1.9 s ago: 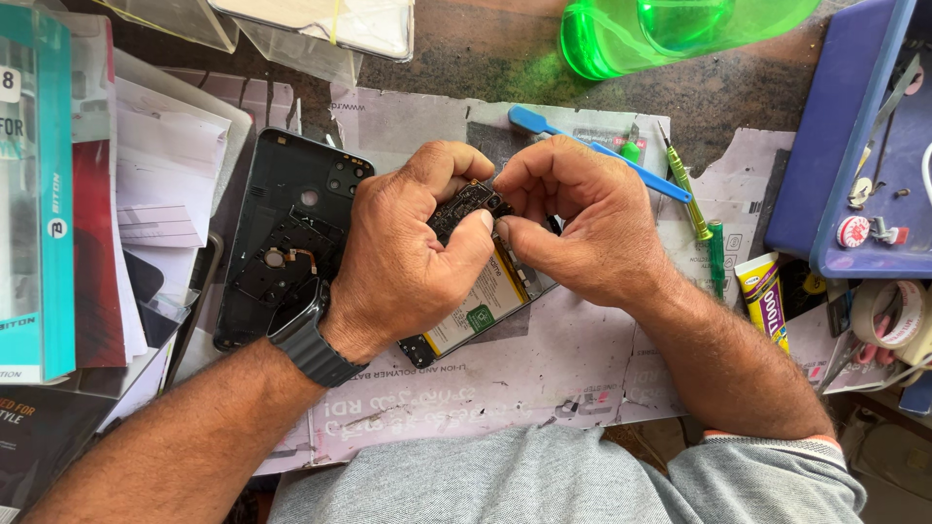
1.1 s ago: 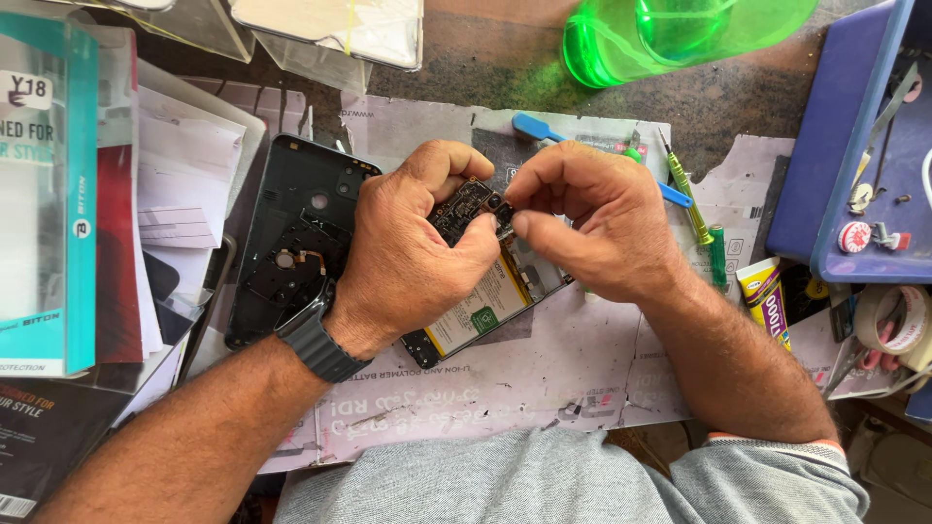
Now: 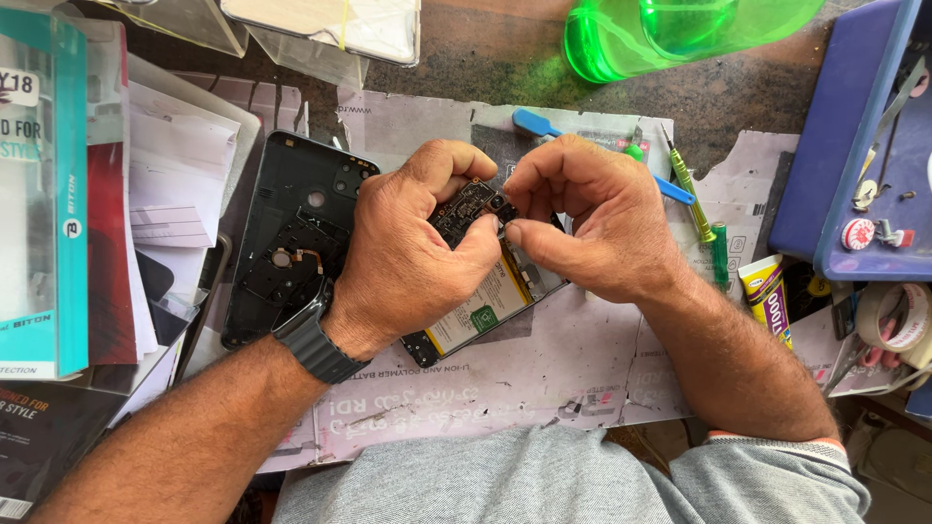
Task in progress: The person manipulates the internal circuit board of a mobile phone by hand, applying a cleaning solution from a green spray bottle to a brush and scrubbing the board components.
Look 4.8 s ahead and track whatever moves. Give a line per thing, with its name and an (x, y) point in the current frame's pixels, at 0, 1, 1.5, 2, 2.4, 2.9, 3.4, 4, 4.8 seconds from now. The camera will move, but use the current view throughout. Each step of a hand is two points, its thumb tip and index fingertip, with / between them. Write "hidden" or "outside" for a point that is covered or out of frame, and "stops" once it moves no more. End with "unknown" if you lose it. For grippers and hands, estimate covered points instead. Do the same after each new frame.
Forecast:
left hand: (491, 218)/(486, 175) (480, 213)/(485, 175) (462, 206)/(479, 170) (493, 223)/(479, 159) (495, 219)/(480, 158) (488, 225)/(478, 156) (475, 223)/(474, 153) (497, 227)/(478, 152) (489, 228)/(475, 167)

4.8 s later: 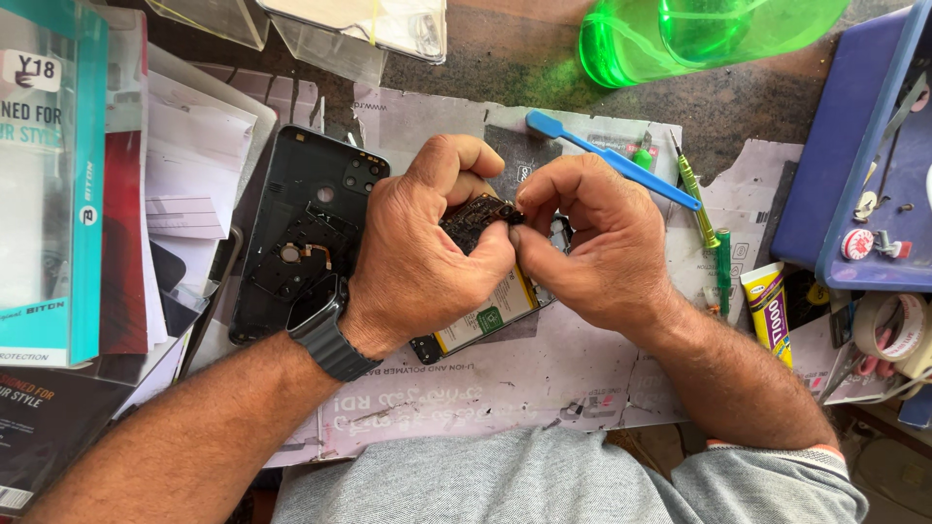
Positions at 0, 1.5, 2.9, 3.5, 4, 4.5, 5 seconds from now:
small black phone circuit board: (476, 223) (475, 228) (479, 194) (501, 201) (505, 204) (510, 218) (508, 221)
left hand: (501, 227)/(489, 166) (498, 227)/(486, 172) (488, 197)/(478, 136) (508, 204)/(491, 162) (508, 212)/(501, 166) (515, 228)/(509, 193) (515, 229)/(513, 198)
right hand: (517, 235)/(525, 198) (515, 234)/(518, 214) (525, 224)/(517, 172) (531, 210)/(528, 179) (534, 213)/(533, 187) (543, 219)/(543, 203) (540, 224)/(543, 203)

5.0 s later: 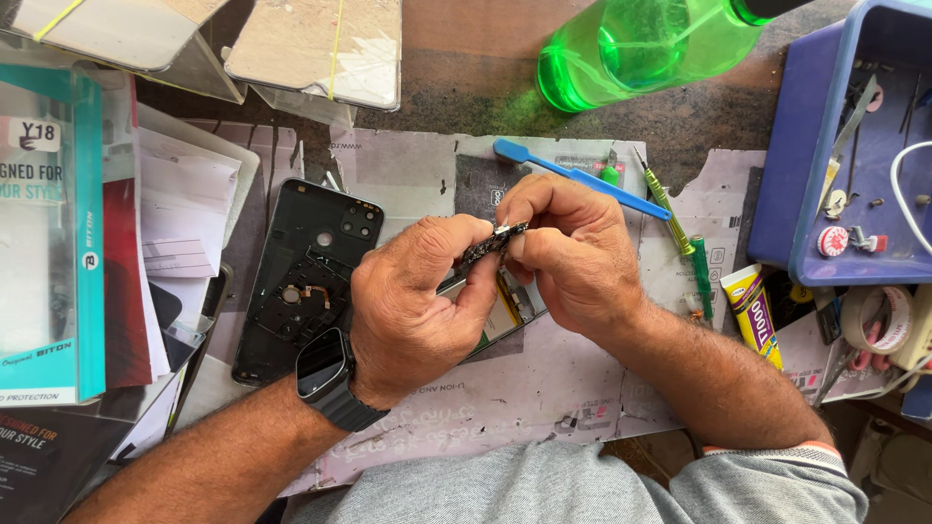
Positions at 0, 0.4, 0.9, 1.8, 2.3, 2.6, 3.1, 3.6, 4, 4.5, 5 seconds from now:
small black phone circuit board: (485, 247) (486, 249) (486, 248) (487, 245) (472, 226) (468, 223) (458, 236) stops
left hand: (492, 255)/(484, 228) (493, 257)/(485, 233) (492, 255)/(481, 232) (491, 254)/(480, 228) (476, 238)/(459, 191) (473, 237)/(453, 186) (478, 247)/(464, 179) (472, 248)/(460, 190) (473, 249)/(463, 177) (471, 248)/(464, 190) (473, 240)/(463, 182)
right hand: (518, 247)/(519, 227) (517, 246)/(516, 230) (520, 247)/(518, 231) (514, 246)/(517, 230) (497, 249)/(497, 217) (493, 254)/(493, 229) (485, 267)/(484, 247) stops

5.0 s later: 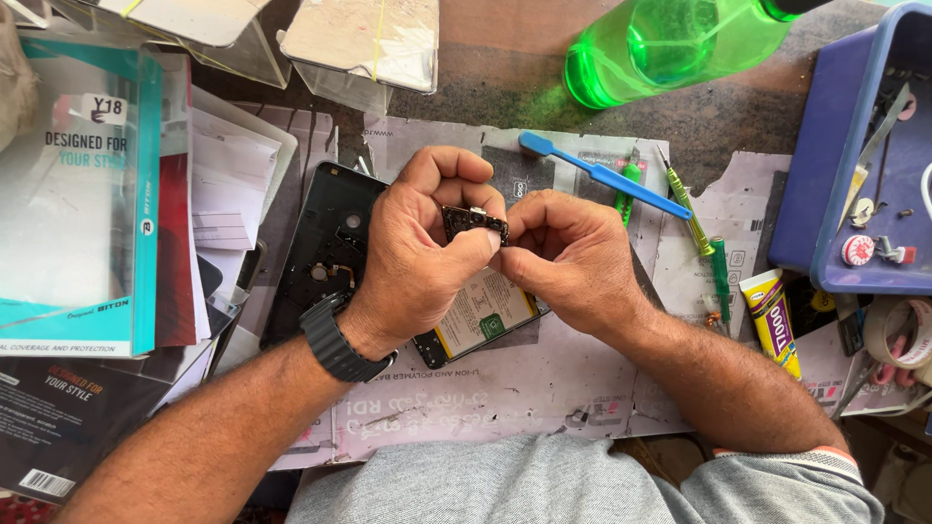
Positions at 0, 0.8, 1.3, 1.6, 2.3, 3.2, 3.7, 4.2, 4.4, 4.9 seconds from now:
small black phone circuit board: (473, 227) (491, 212) (487, 212) (488, 213) (488, 211) (505, 230) (509, 238) (510, 242) stops
left hand: (492, 228)/(484, 173) (489, 216)/(494, 190) (488, 215)/(492, 188) (490, 218)/(491, 192) (487, 214)/(494, 190) (492, 246)/(509, 226) (493, 247)/(524, 251) (497, 253)/(526, 249) (497, 255)/(526, 253) (518, 252)/(510, 231)
right hand: (498, 258)/(498, 241) (526, 239)/(523, 216) (531, 223)/(520, 217) (531, 227)/(521, 219) (525, 238)/(519, 205) (546, 228)/(546, 200) (552, 229)/(562, 208) (547, 230)/(555, 202) (549, 231)/(557, 203) (551, 240)/(548, 199)

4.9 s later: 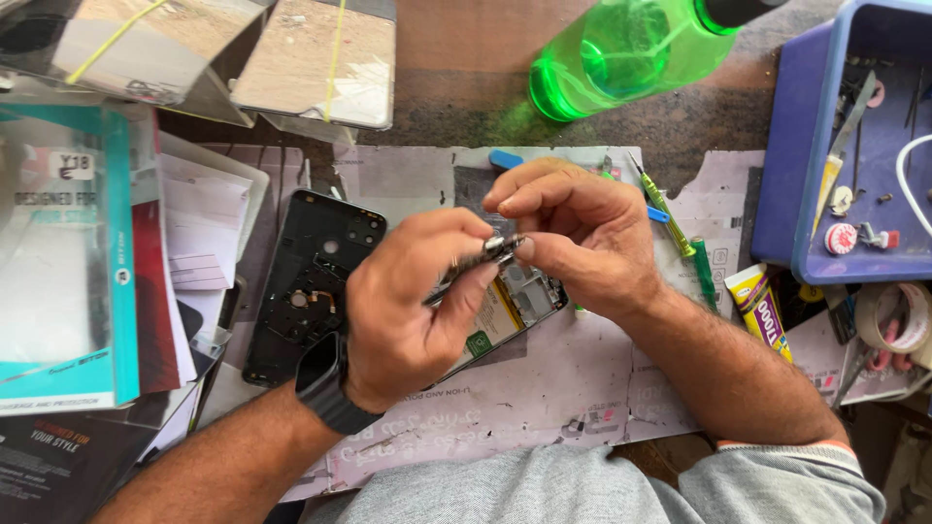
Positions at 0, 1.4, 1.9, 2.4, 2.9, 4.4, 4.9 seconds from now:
small black phone circuit board: (478, 262) (467, 237) (468, 240) (471, 240) (476, 244) (480, 250) (480, 250)
left hand: (487, 266)/(475, 247) (465, 240)/(459, 198) (462, 239)/(460, 202) (466, 240)/(463, 200) (472, 245)/(469, 205) (476, 249)/(480, 213) (478, 250)/(481, 211)
right hand: (522, 251)/(515, 211) (513, 231)/(501, 192) (508, 233)/(501, 191) (507, 239)/(496, 189) (507, 245)/(493, 192) (508, 229)/(495, 201) (505, 226)/(493, 202)

